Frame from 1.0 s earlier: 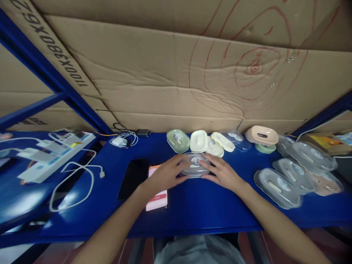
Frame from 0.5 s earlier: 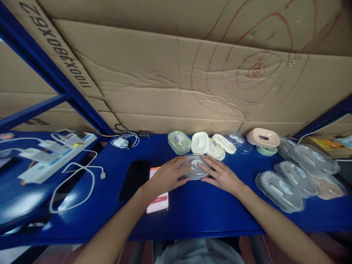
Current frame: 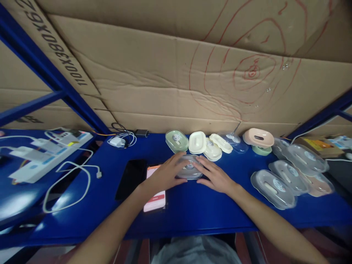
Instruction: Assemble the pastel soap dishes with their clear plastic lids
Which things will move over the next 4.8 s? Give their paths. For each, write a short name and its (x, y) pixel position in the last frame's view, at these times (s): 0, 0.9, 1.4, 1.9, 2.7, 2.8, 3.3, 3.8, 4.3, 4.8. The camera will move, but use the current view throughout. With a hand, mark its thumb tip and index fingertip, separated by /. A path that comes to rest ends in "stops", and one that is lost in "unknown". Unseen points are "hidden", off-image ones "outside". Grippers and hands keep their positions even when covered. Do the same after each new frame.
grey soap dish with clear lid: (190, 167) (150, 144) stops
cream soap dish base: (197, 142) (197, 142) (197, 142) (197, 142) (198, 153) (202, 169) (197, 185) hidden hidden hidden
pink slotted soap dish insert: (259, 137) (259, 137) (259, 137) (261, 137) (243, 130) (228, 140) (208, 171) (198, 171) stops
left hand: (185, 180)/(191, 164) (151, 152)/(147, 141) (152, 152)/(152, 140) (161, 148)/(164, 143) (195, 168)/(196, 167) (190, 180)/(194, 181) (194, 192)/(195, 180) (186, 185)/(190, 178) (188, 183)/(191, 181) (188, 183)/(191, 181)
right hand: (198, 180)/(193, 162) (216, 154)/(216, 146) (226, 151)/(223, 146) (240, 146)/(243, 135) (237, 138)/(236, 129) (225, 152)/(223, 140) (197, 190)/(193, 179) (203, 185)/(196, 178) (219, 156)/(220, 142) (224, 149)/(224, 141)

